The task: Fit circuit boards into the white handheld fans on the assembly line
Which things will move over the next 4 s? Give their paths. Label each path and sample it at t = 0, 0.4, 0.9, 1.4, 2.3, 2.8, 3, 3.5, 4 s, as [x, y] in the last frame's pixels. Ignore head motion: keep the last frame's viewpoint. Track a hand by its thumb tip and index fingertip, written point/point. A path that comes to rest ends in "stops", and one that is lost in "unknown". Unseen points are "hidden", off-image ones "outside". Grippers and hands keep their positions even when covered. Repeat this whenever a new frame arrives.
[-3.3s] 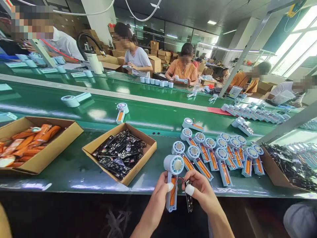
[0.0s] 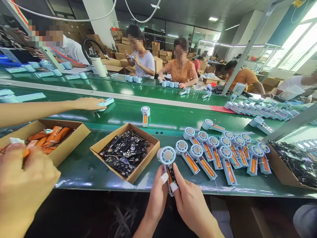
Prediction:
white handheld fan: [168, 167] [165, 165] [169, 162] [170, 161] [165, 159] stops
black circuit board: [171, 176] [167, 174] [173, 172] [171, 170] [160, 166] stops
white handheld fan: [186, 155] [186, 155] [186, 155] [186, 155] [187, 172] [185, 173] [185, 173] [183, 171] [184, 171]
left hand: [167, 172]/[170, 160] [166, 169]/[165, 163] [170, 167]/[173, 164] [134, 149]/[138, 152] [179, 176]/[180, 178] [183, 175]/[179, 175] [181, 175]/[177, 174] [177, 182]/[178, 190] [175, 182]/[177, 190]
right hand: [177, 186]/[172, 163] [173, 185]/[170, 163] [172, 182]/[172, 164] [181, 176]/[176, 167] [188, 177]/[181, 178] [189, 179]/[180, 178] [185, 178]/[178, 178] [187, 178]/[180, 180] [185, 177]/[181, 182]

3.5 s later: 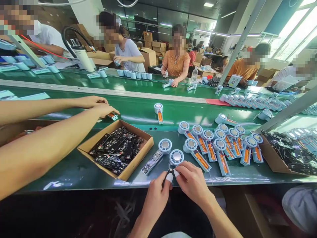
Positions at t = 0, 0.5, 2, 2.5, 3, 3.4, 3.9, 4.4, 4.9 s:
black circuit board: [167, 177] [169, 175] hidden [167, 170] [167, 168] [165, 171] [165, 173] [167, 171] [162, 177]
left hand: [170, 176]/[172, 184] [169, 176]/[171, 184] [163, 179]/[173, 168] [164, 176]/[168, 174] [169, 169]/[171, 177] [164, 173]/[166, 164] [165, 174]/[169, 166] [165, 177]/[175, 172] [164, 176]/[170, 168]
right hand: [180, 172]/[173, 174] [179, 171]/[174, 176] [183, 166]/[175, 165] [176, 172]/[171, 174] [176, 172]/[168, 174] [178, 168]/[171, 169] [178, 169]/[172, 171] [177, 167]/[172, 169] [176, 166]/[170, 169]

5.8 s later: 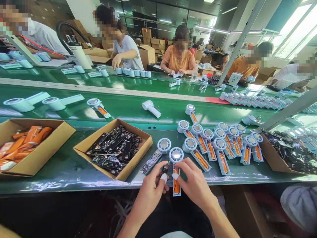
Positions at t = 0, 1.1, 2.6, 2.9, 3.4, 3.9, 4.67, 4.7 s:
black circuit board: [164, 172] [164, 173] [185, 187] [186, 186] [184, 187] [184, 177] [182, 186] [181, 185]
left hand: [165, 175]/[168, 163] [164, 174]/[167, 164] [175, 175]/[178, 169] [177, 177]/[178, 167] [173, 174]/[171, 164] [171, 173]/[170, 164] [177, 176]/[176, 166] [177, 175]/[175, 166]
right hand: [181, 174]/[173, 168] [178, 165]/[171, 165] [178, 173]/[173, 171] [180, 178]/[178, 171] [185, 175]/[184, 169] [189, 176]/[185, 180] [180, 175]/[183, 193] [180, 175]/[183, 192]

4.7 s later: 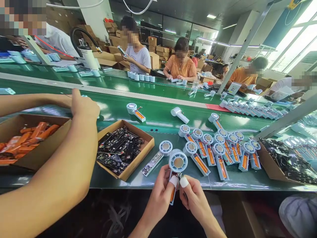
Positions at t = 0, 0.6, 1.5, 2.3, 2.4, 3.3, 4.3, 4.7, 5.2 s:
white handheld fan: [158, 157] [158, 157] [164, 156] [169, 109] [168, 109] [182, 114] stops
black circuit board: [153, 163] [153, 163] [168, 165] [171, 119] [171, 113] [185, 118] stops
white handheld fan: [176, 173] [173, 166] [176, 154] [176, 109] [176, 109] [187, 112] stops
black circuit board: [182, 185] [174, 175] [176, 158] hidden hidden [189, 116] stops
white handheld fan: [101, 100] [101, 100] [101, 100] [101, 100] [101, 100] [97, 88] [172, 165] [168, 166] [161, 169]
white handheld fan: [135, 111] [135, 111] [135, 111] [135, 111] [135, 111] [119, 94] [183, 160] [181, 160] [180, 155]
black circuit board: hidden hidden hidden hidden hidden hidden [106, 134] [144, 178] [153, 178]
left hand: [177, 176]/[176, 168] [170, 170]/[168, 161] [161, 160]/[167, 167] [156, 162]/[162, 160] [154, 161]/[162, 161] [157, 160]/[162, 163] [109, 132]/[113, 129] [141, 165]/[149, 162] [161, 174]/[163, 171]
right hand: [181, 176]/[182, 193] [177, 185]/[174, 164] [168, 172]/[173, 155] [171, 114]/[175, 110] [170, 116]/[173, 112] [126, 106]/[130, 104] [184, 175]/[179, 170] [169, 166]/[162, 167] [169, 172]/[162, 169]

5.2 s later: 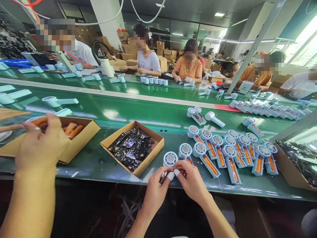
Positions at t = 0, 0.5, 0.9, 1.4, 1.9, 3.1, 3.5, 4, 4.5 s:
black circuit board: [163, 177] [159, 172] [167, 169] [167, 171] [166, 171] [166, 171] [167, 170] [168, 170] [164, 176]
left hand: [171, 173]/[173, 170] [165, 170]/[168, 169] [168, 170]/[169, 181] [163, 174]/[166, 182] [163, 175]/[167, 182] [163, 175]/[168, 164] [164, 174]/[169, 173] [168, 169]/[168, 166] [166, 175]/[170, 167]
right hand: [178, 171]/[172, 168] [175, 168]/[170, 171] [175, 169]/[171, 172] [175, 170]/[171, 174] [175, 171]/[171, 175] [182, 165]/[174, 163] [175, 167]/[168, 168] [177, 166]/[170, 168] [175, 167]/[171, 173]

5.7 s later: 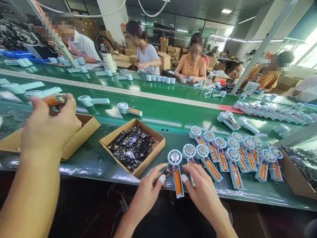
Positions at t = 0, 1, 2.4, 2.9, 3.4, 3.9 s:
white handheld fan: [176, 171] [175, 172] [174, 172] [175, 171] [171, 172] [168, 167]
black circuit board: [165, 174] [162, 176] [163, 175] [183, 186] [183, 187] [182, 172]
left hand: [163, 175]/[167, 165] [161, 177]/[164, 168] [163, 176]/[171, 172] [165, 175]/[170, 169] [172, 176]/[174, 168] [168, 169]/[169, 166]
right hand: [185, 175]/[179, 167] [171, 170]/[167, 169] [172, 170]/[166, 173] [173, 170]/[172, 171] [177, 178]/[176, 172] [184, 175]/[181, 178]

